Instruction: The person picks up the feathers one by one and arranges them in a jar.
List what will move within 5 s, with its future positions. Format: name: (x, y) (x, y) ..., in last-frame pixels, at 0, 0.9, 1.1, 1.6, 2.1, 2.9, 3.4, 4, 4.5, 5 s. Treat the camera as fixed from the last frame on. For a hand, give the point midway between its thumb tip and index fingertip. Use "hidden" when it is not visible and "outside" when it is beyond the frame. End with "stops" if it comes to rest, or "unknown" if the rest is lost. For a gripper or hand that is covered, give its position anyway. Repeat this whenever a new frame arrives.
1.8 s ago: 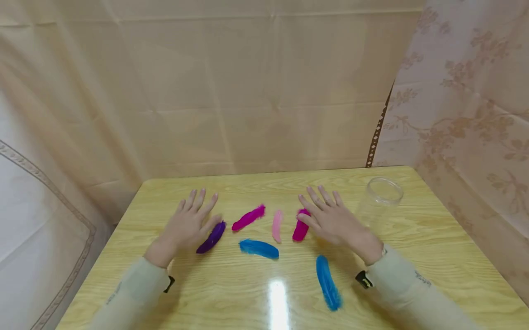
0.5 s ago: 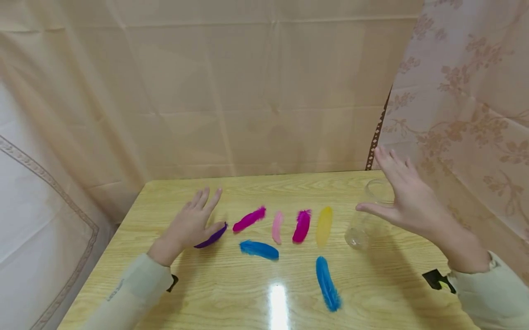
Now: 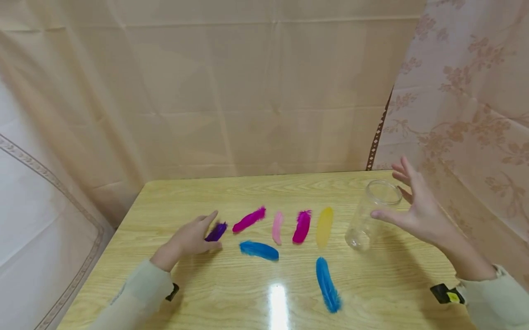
purple feather: (216, 234) (215, 234) (216, 233) (217, 238) (216, 237) (232, 228) (241, 221) (250, 217) (263, 211) (278, 205)
left hand: (221, 228) (215, 239) (214, 240) (214, 245) (213, 244) (233, 235) (241, 230) (250, 223) (262, 218) (278, 212)
right hand: (389, 187) (377, 201) stops

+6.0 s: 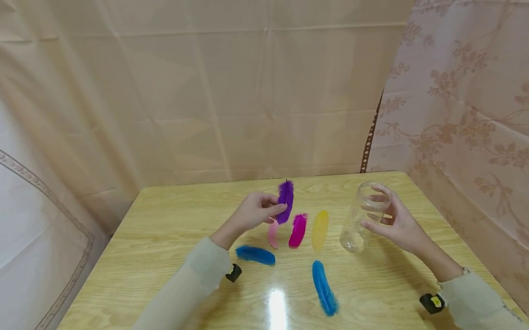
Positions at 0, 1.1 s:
purple feather: (285, 202) (319, 189)
left hand: (286, 208) (320, 198)

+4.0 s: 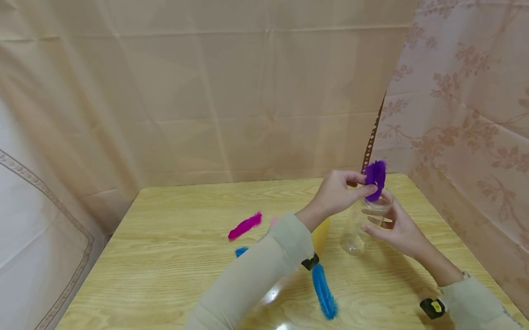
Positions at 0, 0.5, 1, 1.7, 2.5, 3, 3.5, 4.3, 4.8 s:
purple feather: (375, 181) (375, 183) (372, 198) (357, 244) stops
left hand: (376, 188) (376, 188) (375, 189) (376, 192) (374, 186) (358, 176) (346, 195) (330, 224) (329, 227)

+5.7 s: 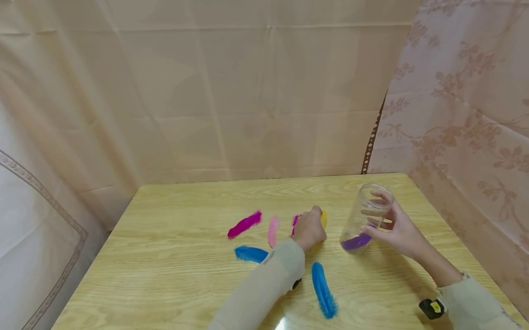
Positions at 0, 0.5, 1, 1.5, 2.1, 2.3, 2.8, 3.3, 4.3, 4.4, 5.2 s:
yellow feather: (322, 225) (319, 228) (320, 228) (320, 227) (324, 224) (324, 221) (329, 212) (335, 203) (344, 189) (343, 189) (341, 180)
left hand: (323, 226) (323, 226) (322, 227) (323, 227) (327, 230) (328, 228) (334, 226) (340, 219) (349, 207) (349, 206) (348, 195)

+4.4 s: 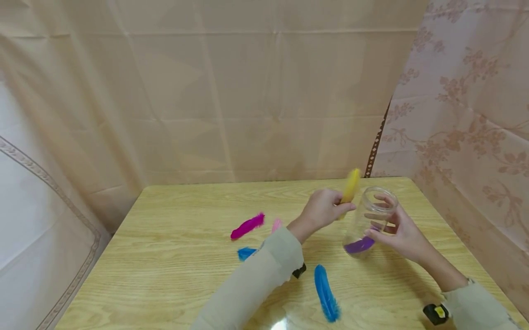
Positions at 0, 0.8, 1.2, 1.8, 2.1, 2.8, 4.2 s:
yellow feather: (350, 190) (347, 181) (347, 177) (350, 179) (356, 177) (382, 174) (392, 170)
left hand: (353, 208) (352, 198) (352, 195) (355, 197) (359, 192) (373, 187) (388, 186)

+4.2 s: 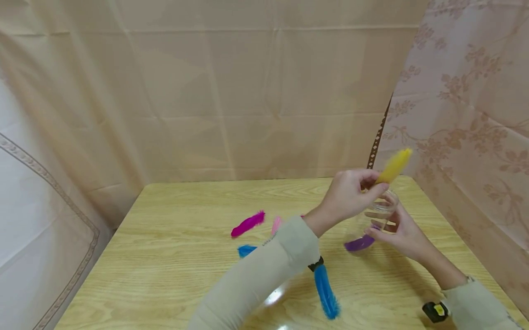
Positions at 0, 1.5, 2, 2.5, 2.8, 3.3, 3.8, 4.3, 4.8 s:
yellow feather: (392, 169) (384, 201) (366, 230) stops
left hand: (387, 185) (388, 193) (390, 195) (389, 196) (387, 197) (378, 196) (362, 208) (350, 223) (339, 232)

